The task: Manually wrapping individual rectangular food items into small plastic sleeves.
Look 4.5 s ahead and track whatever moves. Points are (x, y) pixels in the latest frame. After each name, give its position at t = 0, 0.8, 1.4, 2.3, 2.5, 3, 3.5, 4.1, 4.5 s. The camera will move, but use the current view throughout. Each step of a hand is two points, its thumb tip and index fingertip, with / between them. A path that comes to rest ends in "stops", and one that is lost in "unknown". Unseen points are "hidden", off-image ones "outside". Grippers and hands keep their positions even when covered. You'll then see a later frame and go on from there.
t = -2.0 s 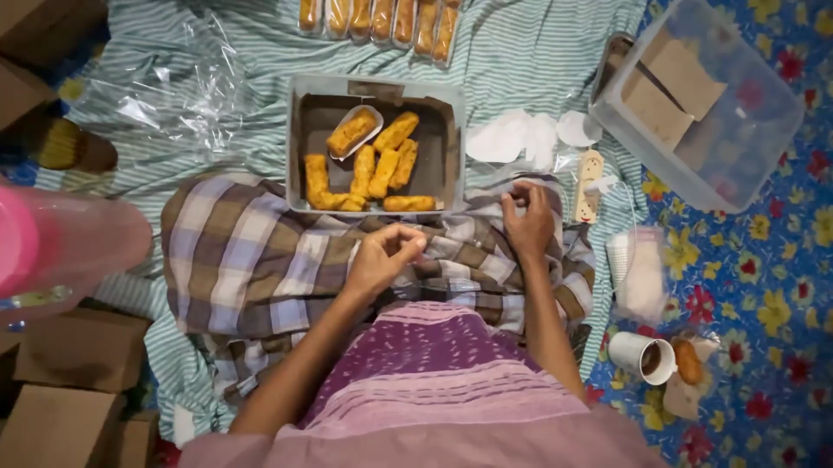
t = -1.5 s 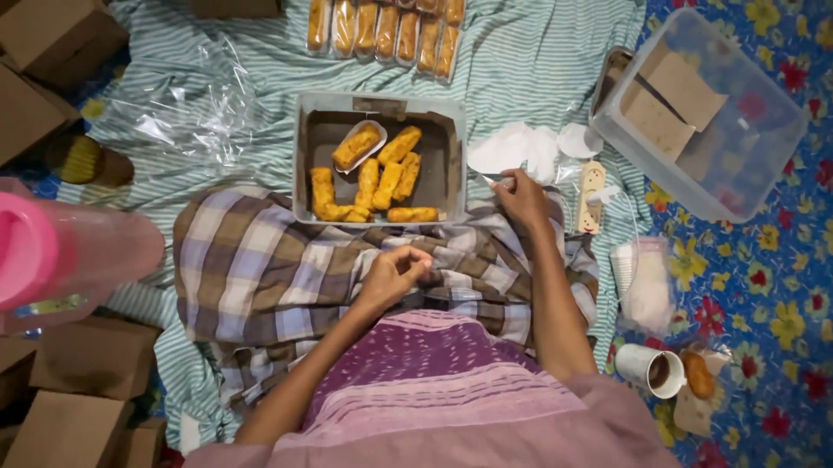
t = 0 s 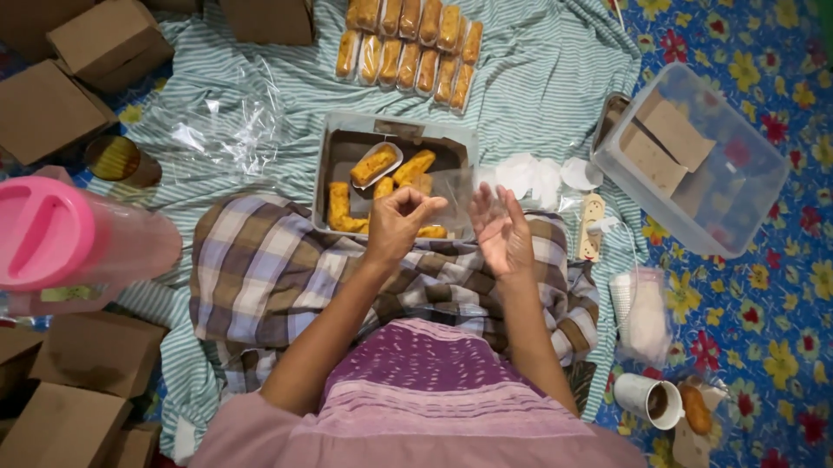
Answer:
small clear plastic sleeve: (458, 198) (458, 203) (458, 205) (455, 204) (456, 215) (464, 219) (469, 191) (440, 184) (443, 180)
left hand: (444, 200)/(433, 205) (433, 193)/(436, 192) (437, 209)/(423, 171) (439, 213)/(424, 186) (441, 219)/(424, 191) (438, 230)/(446, 217) (436, 215)/(433, 206) (434, 213)/(428, 205) (436, 216)/(427, 188)
right hand: (511, 194)/(498, 185) (504, 162)/(499, 138) (499, 163)/(489, 142) (446, 208)/(448, 185) (446, 206)/(453, 188) (455, 199)/(459, 194) (437, 222)/(443, 194) (431, 220)/(443, 205) (440, 217)/(443, 216)

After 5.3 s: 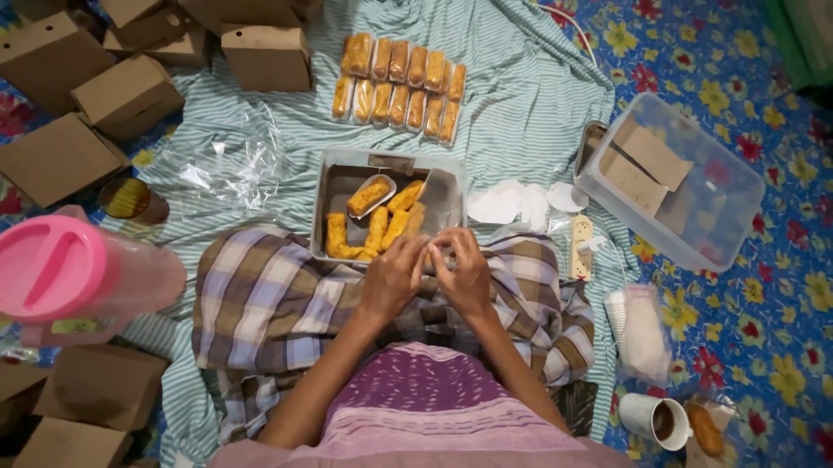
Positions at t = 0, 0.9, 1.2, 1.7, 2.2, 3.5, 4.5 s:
small clear plastic sleeve: (440, 205) (476, 243) (478, 248) (477, 240) (481, 238) (471, 242) (475, 228)
left hand: (423, 254)/(429, 242) (432, 266)/(456, 251) (436, 266)/(459, 254) (437, 263)/(461, 249) (436, 264)/(455, 253) (444, 253)/(463, 237) (377, 210)/(364, 190)
right hand: (432, 246)/(436, 247) (492, 229)/(510, 215) (506, 222)/(520, 212) (511, 210)/(506, 201) (539, 202)/(532, 204) (487, 212)/(478, 198) (497, 201)/(488, 191)

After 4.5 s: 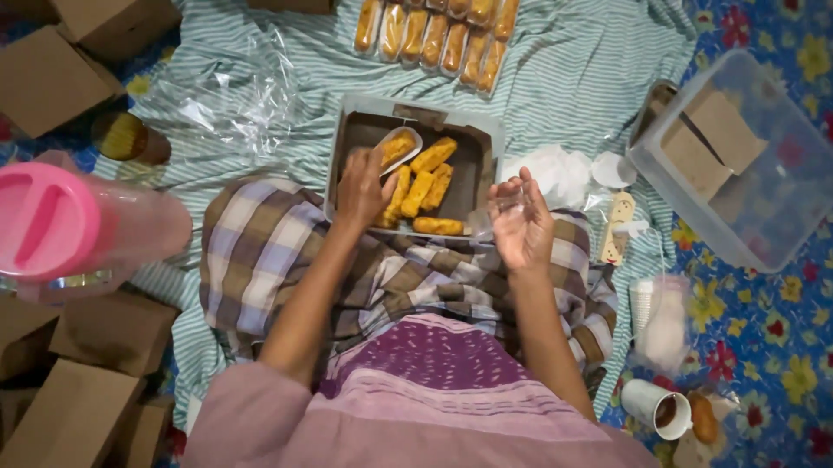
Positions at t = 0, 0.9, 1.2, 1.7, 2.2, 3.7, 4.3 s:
small clear plastic sleeve: (504, 211) (502, 209) (503, 207) (521, 206) (524, 207) (517, 219) (510, 210)
golden fried snack in white paper liner: (396, 149) (398, 153) (394, 156) (389, 158) (443, 217) (500, 236) (488, 219)
left hand: (395, 175)/(382, 152) (392, 173)/(379, 143) (392, 174)/(380, 156) (393, 173)/(383, 154) (426, 252)/(428, 208) (484, 260)/(487, 234) (471, 241)/(473, 219)
right hand: (533, 183)/(524, 170) (533, 183)/(525, 170) (535, 184)/(525, 171) (563, 178)/(547, 157) (572, 179)/(557, 152) (554, 200)/(531, 158) (542, 196)/(530, 161)

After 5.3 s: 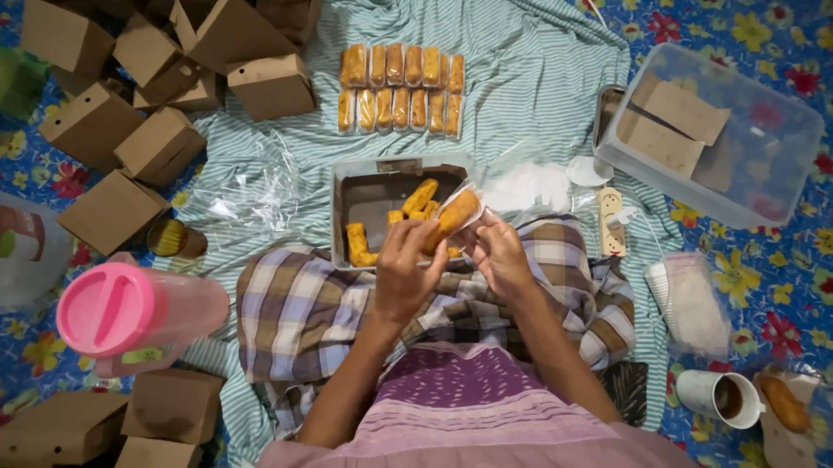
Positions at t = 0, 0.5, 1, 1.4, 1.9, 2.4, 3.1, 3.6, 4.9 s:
small clear plastic sleeve: (474, 212) (483, 215) (478, 211) (477, 209) (483, 210) (486, 217) (476, 215) (474, 205) (464, 180)
golden fried snack in white paper liner: (452, 217) (458, 221) (459, 215) (458, 211) (464, 216) (472, 220) (470, 218) (472, 203) (465, 171)
left hand: (441, 241)/(438, 222) (448, 244)/(443, 227) (448, 237)/(443, 218) (450, 234)/(441, 204) (454, 240)/(453, 221) (463, 243)/(459, 226) (457, 254)/(446, 234) (457, 243)/(447, 225) (433, 207)/(425, 216)
right hand: (472, 228)/(459, 201) (515, 210)/(480, 193) (505, 192)/(464, 176) (499, 198)/(456, 184) (519, 195)/(480, 169) (487, 206)/(476, 180) (485, 207)/(469, 181) (485, 196)/(464, 174) (460, 204)/(442, 175)

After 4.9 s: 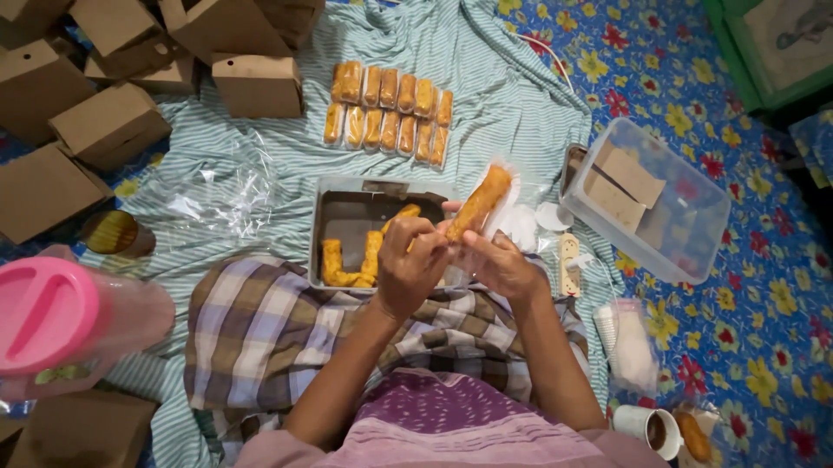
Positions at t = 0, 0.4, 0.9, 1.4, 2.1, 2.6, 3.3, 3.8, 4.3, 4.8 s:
small clear plastic sleeve: (478, 212) (478, 211) (475, 218) (473, 247) (456, 274) (455, 237) (458, 233) (463, 240) (469, 249) (466, 247)
golden fried snack in white paper liner: (479, 204) (479, 203) (476, 210) (472, 236) (451, 265) (449, 234) (455, 233) (463, 241) (469, 251) (465, 249)
left hand: (450, 235)/(442, 243) (444, 235)/(439, 255) (442, 241)/(435, 261) (448, 281)/(433, 250) (443, 244)/(443, 235) (420, 220)/(421, 213) (421, 226)/(422, 221) (428, 237)/(434, 224) (440, 239)/(439, 240) (435, 230)/(432, 240)
right hand: (467, 234)/(447, 203) (463, 239)/(445, 212) (456, 243)/(440, 222) (458, 260)/(451, 282) (461, 293)/(453, 300) (503, 239)/(477, 233) (461, 270)/(466, 215) (461, 254)/(469, 218) (472, 268)/(475, 234) (467, 265)/(469, 235)

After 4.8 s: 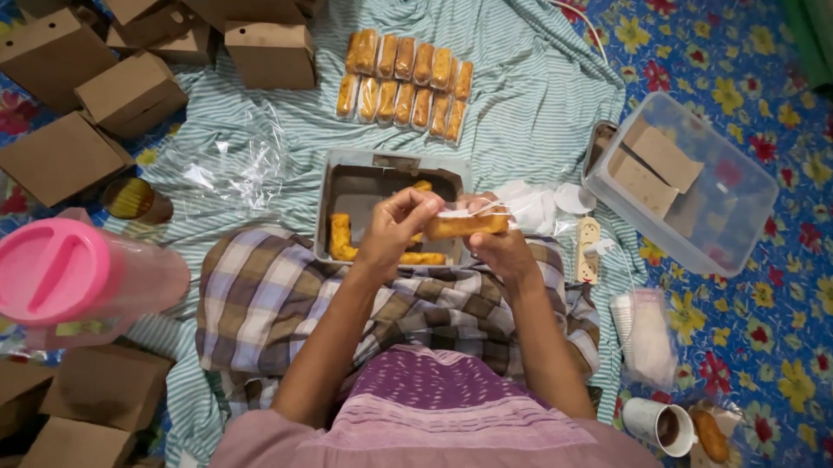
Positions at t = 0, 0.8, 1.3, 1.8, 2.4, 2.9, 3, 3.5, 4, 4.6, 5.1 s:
left hand: (436, 201)/(433, 211) (440, 194)/(434, 206) (439, 192)/(438, 206) (440, 199)/(431, 213) (432, 196)/(426, 211) (434, 194)/(428, 208) (436, 192)/(428, 207) (437, 193)/(431, 205) (436, 203)/(430, 201) (422, 225)/(435, 222) (431, 223)/(429, 207)
right hand: (468, 239)/(474, 208) (468, 238)/(481, 203) (476, 235)/(488, 210) (482, 239)/(488, 211) (483, 220)/(487, 204) (485, 207)/(491, 208) (489, 203)/(493, 208) (495, 202)/(501, 207) (496, 204)/(506, 210) (489, 210)/(501, 213) (487, 212)/(499, 212)

